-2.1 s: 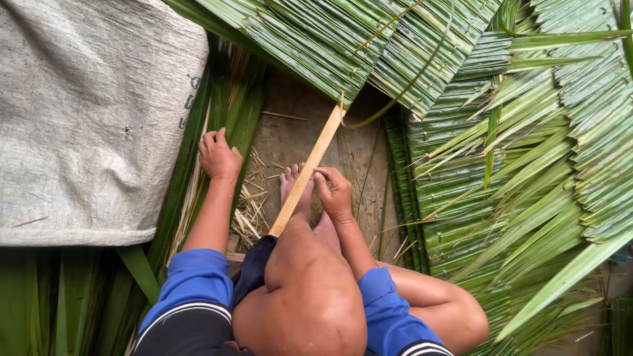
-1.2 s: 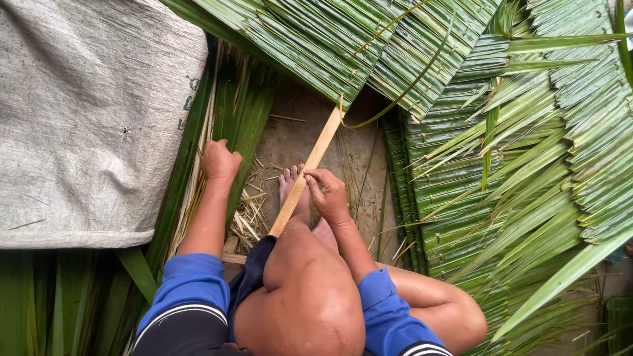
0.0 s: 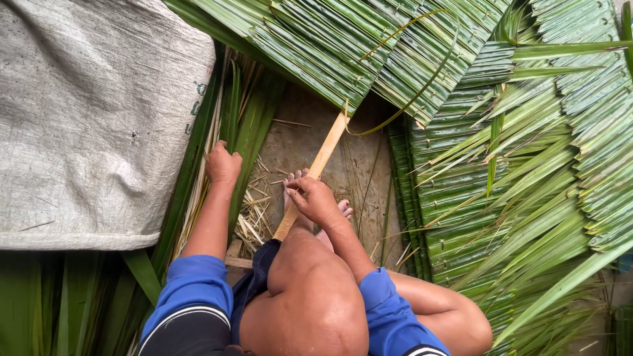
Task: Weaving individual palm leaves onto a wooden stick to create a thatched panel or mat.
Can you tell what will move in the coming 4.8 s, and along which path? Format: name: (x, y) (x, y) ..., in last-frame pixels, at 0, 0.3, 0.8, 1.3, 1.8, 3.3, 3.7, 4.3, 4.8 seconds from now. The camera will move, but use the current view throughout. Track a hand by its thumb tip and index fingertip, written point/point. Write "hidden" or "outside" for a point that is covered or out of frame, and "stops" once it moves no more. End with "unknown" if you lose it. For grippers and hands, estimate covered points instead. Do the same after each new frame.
pair of green palm leaves: (233, 168) (230, 177) (220, 198) (238, 161) (282, 154) (323, 170) stops
left hand: (234, 156)/(226, 146) (233, 174)/(222, 166) (224, 204)/(214, 194) (235, 144)/(222, 141) (189, 126)/(191, 126) (279, 134)/(276, 132) (255, 133)/(265, 116) (291, 145)/(287, 142) (300, 144)/(293, 144)
right hand: (291, 195)/(288, 189) (283, 190)/(281, 183) (253, 177)/(258, 164) (246, 185)/(246, 173) (361, 171)/(337, 156) (349, 190)/(357, 180) (335, 196)/(344, 174) (349, 180)/(359, 177) (341, 187)/(353, 184)

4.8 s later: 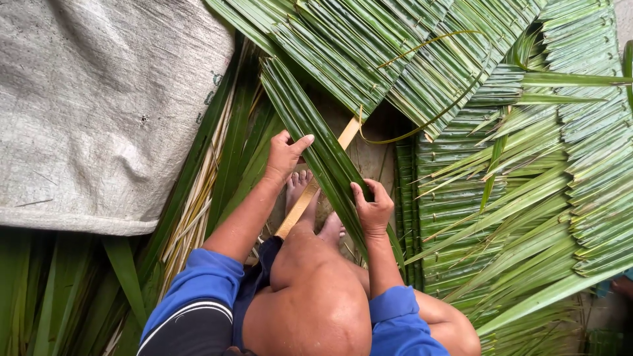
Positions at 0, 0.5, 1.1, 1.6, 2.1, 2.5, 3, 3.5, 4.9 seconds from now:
pair of green palm leaves: (331, 168) (332, 170) (352, 140) (352, 134) (355, 131) (356, 131) (354, 134) (335, 115) (289, 100)
left hand: (313, 138)/(306, 137) (309, 136)/(302, 135) (307, 111)/(301, 115) (316, 105)/(309, 109) (326, 104)/(314, 108) (354, 125)/(342, 124) (349, 123)/(339, 126) (350, 126)/(337, 133) (296, 90)/(297, 107)
right hand: (351, 184)/(364, 182) (351, 188)/(362, 185) (377, 149)/(375, 136) (377, 149)/(378, 134) (381, 143)/(380, 129) (380, 141)/(379, 129) (355, 125)/(357, 127) (355, 121)/(357, 120) (361, 127)/(361, 122)

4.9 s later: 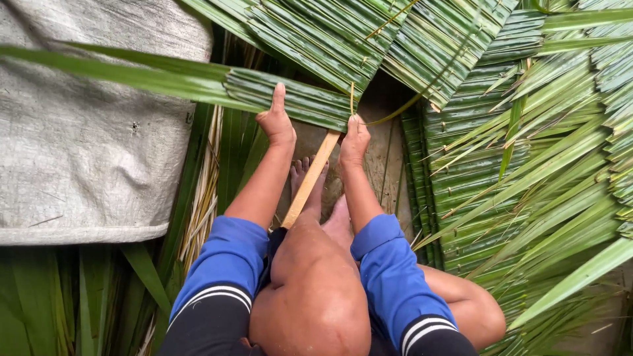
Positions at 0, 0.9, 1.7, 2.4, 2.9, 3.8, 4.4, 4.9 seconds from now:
pair of green palm leaves: (277, 96) (281, 82) (283, 74) (283, 70) (282, 70) (281, 69) (279, 67) (278, 65)
thin yellow-green stitching strip: (458, 54) (458, 54) (458, 54) (486, 50) (494, 59) (413, 120) (389, 115) (360, 76)
left hand: (281, 86)/(284, 104) (340, 95)/(327, 102) (345, 91)/(329, 98) (339, 87)/(329, 108) (338, 89)/(327, 110) (341, 90)/(327, 101) (341, 86)/(329, 97) (337, 80)/(327, 86)
right hand: (357, 118)/(356, 112) (366, 106)/(363, 105) (361, 101)/(364, 101) (381, 45)/(384, 33) (388, 58)/(386, 60) (353, 91)/(355, 90) (357, 89)/(358, 91) (358, 100)/(358, 93)

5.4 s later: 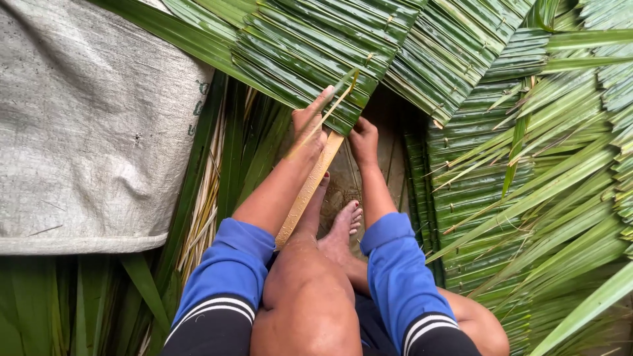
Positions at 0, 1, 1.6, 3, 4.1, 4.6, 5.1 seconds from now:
thin yellow-green stitching strip: (349, 81) (355, 79) (355, 86) (339, 114) (359, 105) (374, 101) (370, 92)
left hand: (334, 86)/(328, 98) (337, 86)/(331, 101) (336, 90)/(329, 103) (333, 97)/(323, 105) (335, 101)/(319, 109) (340, 112)/(329, 113) (340, 114)/(331, 113)
right hand: (343, 126)/(344, 121) (341, 125)/(341, 126) (336, 119)/(337, 121) (363, 126)/(368, 118) (337, 182)/(338, 182) (371, 77)/(376, 64) (359, 62)/(358, 65)

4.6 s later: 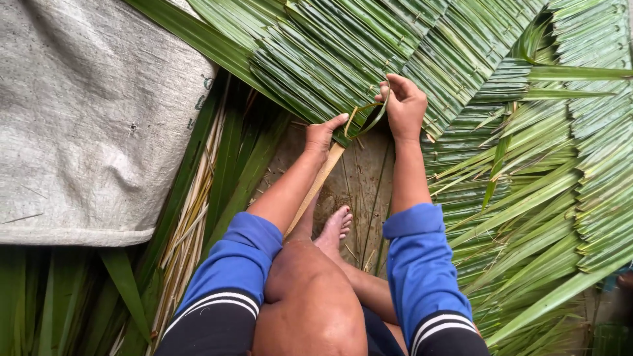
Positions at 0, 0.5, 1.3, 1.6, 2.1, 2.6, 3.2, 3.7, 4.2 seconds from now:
pair of green palm leaves: (287, 87) (287, 86) (292, 87) (292, 74) (296, 74) (295, 78) (292, 78) stops
thin yellow-green stitching strip: (381, 111) (377, 102) (379, 91) (385, 83) (387, 94) (382, 105) (382, 107) (397, 92) (391, 105)
wooden stick with thatched leaf panel: (353, 121) (352, 120) (359, 120) (359, 108) (359, 108) (358, 112) stops
left hand: (348, 120)/(336, 120) (347, 121)/(338, 119) (347, 116)/(344, 120) (361, 101)/(348, 106) (359, 101)/(347, 109) (356, 103)/(345, 110) (352, 100)/(342, 107) (355, 107)/(343, 113) (353, 109)/(343, 120)
right hand: (383, 88)/(388, 76) (370, 73)/(370, 76) (376, 75)/(376, 70) (374, 112)/(374, 103) (354, 112)/(357, 114) (353, 139)/(350, 141) (338, 144)/(340, 146) (346, 128)/(346, 128) (346, 133)/(340, 129)

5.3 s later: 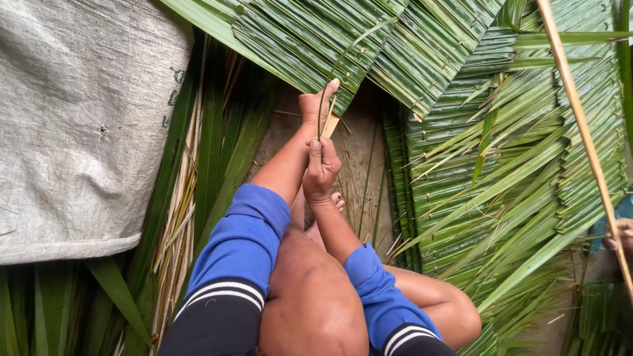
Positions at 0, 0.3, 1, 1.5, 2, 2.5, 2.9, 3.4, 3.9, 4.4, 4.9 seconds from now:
pair of green palm leaves: (271, 55) (272, 60) (263, 69) stops
pair of green palm leaves: hidden hidden (230, 172) (218, 182) (187, 186) (226, 186) (201, 146) (172, 151) (202, 170) (302, 165) (309, 167)
thin yellow-green stitching strip: (322, 107) (327, 117) (413, 79) stops
left hand: (338, 79)/(326, 85) (342, 82)/(331, 92) (253, 161)/(240, 134) (232, 175)/(235, 163) (193, 178)/(183, 167) (241, 184)/(231, 158) (170, 113)/(152, 119) outside outside (264, 133)/(235, 145) (293, 150)/(286, 145)
right hand: (317, 141)/(304, 145) (330, 146)/(317, 147) (332, 182)/(332, 177) (314, 187)/(311, 185) (272, 210)/(270, 202) (233, 252)/(214, 224) (223, 209)/(224, 202) (265, 188)/(278, 140) (288, 204)/(292, 170) (398, 209)/(409, 182) (319, 172)/(318, 154)

